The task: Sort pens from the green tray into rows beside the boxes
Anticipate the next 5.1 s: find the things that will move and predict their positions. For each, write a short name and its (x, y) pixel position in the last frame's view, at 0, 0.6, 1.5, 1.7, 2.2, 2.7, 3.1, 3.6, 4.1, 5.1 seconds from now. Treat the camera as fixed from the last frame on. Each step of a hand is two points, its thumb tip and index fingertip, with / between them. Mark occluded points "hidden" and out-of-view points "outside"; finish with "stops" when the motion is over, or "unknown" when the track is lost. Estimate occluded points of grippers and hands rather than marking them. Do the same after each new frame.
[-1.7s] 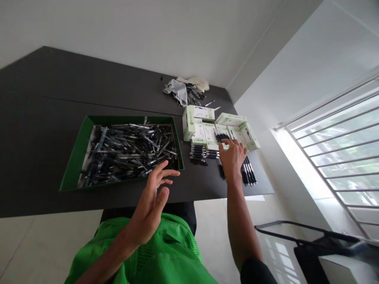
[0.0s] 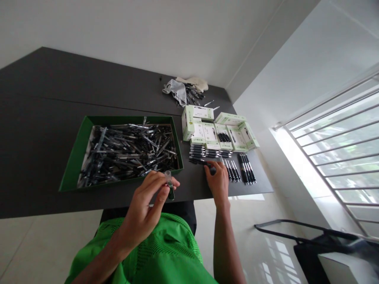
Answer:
clear pen with black grip: (170, 185) (174, 180) (172, 183) (172, 183) (160, 179) (171, 186) (178, 183) (173, 185) (116, 152) (102, 147)
thin black pen part: (210, 167) (201, 168) (177, 180) (175, 182) hidden hidden hidden hidden hidden hidden
left hand: (168, 186)/(178, 188) (172, 184)/(181, 183) (167, 185)/(180, 179) (168, 184)/(181, 179) (159, 177)/(170, 174) (169, 183)/(183, 184) (181, 186)/(189, 178) (172, 185)/(181, 175) (121, 155)/(126, 151) (108, 152)/(113, 151)
right hand: (207, 166)/(206, 163) (207, 171)/(205, 168) (181, 183)/(174, 179) (179, 184)/(173, 182) (179, 181)/(175, 175) (173, 196)/(168, 191) (181, 190)/(184, 189) (225, 174)/(222, 172) (182, 179)/(174, 179) (215, 151)/(210, 150)

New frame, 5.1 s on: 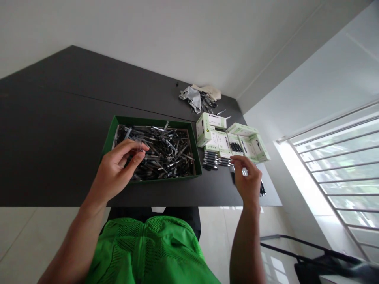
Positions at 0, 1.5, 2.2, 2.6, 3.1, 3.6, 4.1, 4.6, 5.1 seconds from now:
clear pen with black grip: (140, 148) (128, 147) stops
left hand: (146, 153)/(147, 152) (138, 149)/(140, 147) (137, 148)/(140, 147) (137, 147)/(139, 145) (137, 147)/(139, 146) (135, 147)/(137, 146) (134, 146)/(137, 145) (138, 147)/(139, 146) (137, 147)/(139, 145)
right hand: (236, 161)/(230, 159) (174, 143)/(169, 139) (173, 137)/(169, 135) (169, 133)/(165, 132) (167, 132)/(163, 131) (168, 130)/(165, 129) (194, 128)/(188, 127) (198, 149)/(192, 150) (157, 163)/(157, 163)

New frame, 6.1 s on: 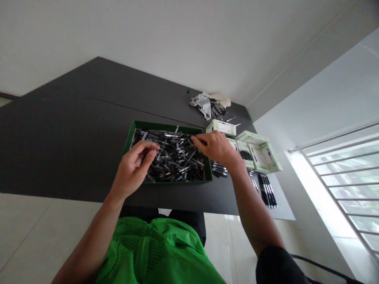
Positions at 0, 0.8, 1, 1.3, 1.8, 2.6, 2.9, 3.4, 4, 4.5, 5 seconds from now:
clear pen with black grip: (149, 148) (154, 155) (152, 156) (152, 154) hidden hidden hidden hidden hidden hidden hidden
black pen with clear end: (185, 137) (174, 128) (167, 133) (158, 142) (149, 145) (135, 140) (137, 139) (143, 142) (136, 143) (139, 144) (141, 145)
left hand: (158, 151)/(159, 149) (164, 158)/(167, 153) (163, 157)/(166, 154) (161, 155)/(165, 153) (158, 153)/(159, 150) (142, 148)/(146, 149) (142, 144)/(148, 152) (147, 148)/(147, 159) (142, 148)/(145, 159) (142, 149)/(145, 162) (145, 150)/(147, 162)
right hand: (192, 137)/(201, 149) (165, 140)/(157, 143) (164, 147)/(153, 140) (183, 142)/(173, 135) (181, 163)/(176, 163) (189, 132)/(190, 142) (205, 133)/(202, 136) (200, 144)/(197, 148) (166, 153)/(163, 156) (178, 155)/(175, 159) (178, 151)/(177, 153)

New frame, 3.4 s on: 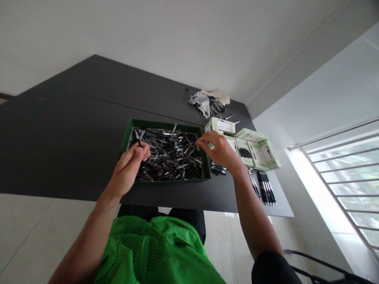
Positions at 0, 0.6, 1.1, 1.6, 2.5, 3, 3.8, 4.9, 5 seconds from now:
black pen with clear end: (139, 141) (132, 142) (135, 143) (137, 143) (138, 143) (139, 142) (136, 141) (132, 140) (132, 139)
left hand: (142, 147)/(144, 158) (137, 147)/(141, 158) (138, 147)/(142, 161) (140, 148)/(144, 161) (142, 148)/(145, 160) (142, 148)/(145, 160) (139, 146)/(143, 158) (135, 144)/(140, 157) (136, 144)/(140, 156)
right hand: (197, 142)/(195, 146) (164, 152)/(161, 154) (176, 154)/(173, 158) (176, 149)/(174, 152) (197, 132)/(189, 135) (178, 139)/(173, 140) (172, 148)/(162, 153) (155, 141)/(157, 145) (155, 140)/(156, 145)

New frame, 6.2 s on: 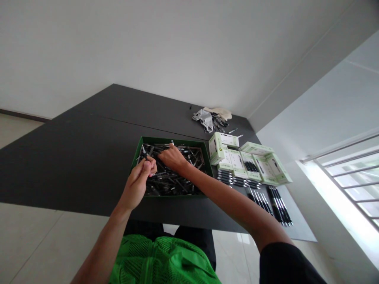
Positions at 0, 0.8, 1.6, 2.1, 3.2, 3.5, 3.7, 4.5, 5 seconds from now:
black pen with clear end: (145, 156) (148, 155) (157, 158) (155, 159) (156, 157) (152, 160) stops
left hand: (150, 160)/(152, 171) (152, 160)/(153, 170) (158, 162)/(156, 174) (157, 162)/(156, 174) (162, 165)/(164, 165) (164, 166)/(164, 165) (166, 169)/(165, 171) (162, 169)/(160, 171) (165, 170)/(161, 173)
right hand: (160, 157)/(163, 161) (165, 157)/(164, 154) (160, 145)/(161, 146) (157, 156)/(156, 153) (190, 161)/(187, 160) (201, 153)/(202, 153) (205, 146)/(199, 143) (184, 161)/(183, 159) (194, 152)/(190, 152)

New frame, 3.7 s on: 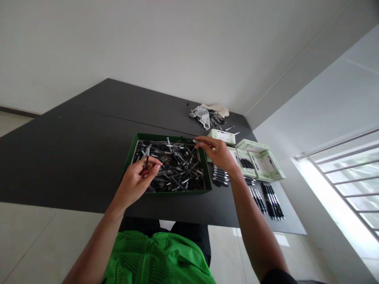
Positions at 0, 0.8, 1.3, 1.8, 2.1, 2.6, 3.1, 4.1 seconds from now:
black pen with clear end: (147, 159) (145, 159) (148, 158) (148, 163) (147, 160) (163, 164) stops
small black pen part: hidden hidden hidden hidden (182, 145) (191, 148) (183, 155) (171, 160)
left hand: (160, 165)/(159, 167) (156, 166)/(153, 168) (158, 167)/(155, 170) (157, 168)/(155, 172) (157, 166)/(154, 170) (160, 164)/(162, 175) (163, 166)/(163, 178) (163, 172)/(167, 163)
right hand: (200, 143)/(194, 140) (179, 158)/(178, 156) (189, 149)/(185, 149) (179, 159)/(180, 159) (182, 149)/(181, 149) (193, 150)/(189, 147) (188, 156)/(181, 155) (172, 163)/(165, 162)

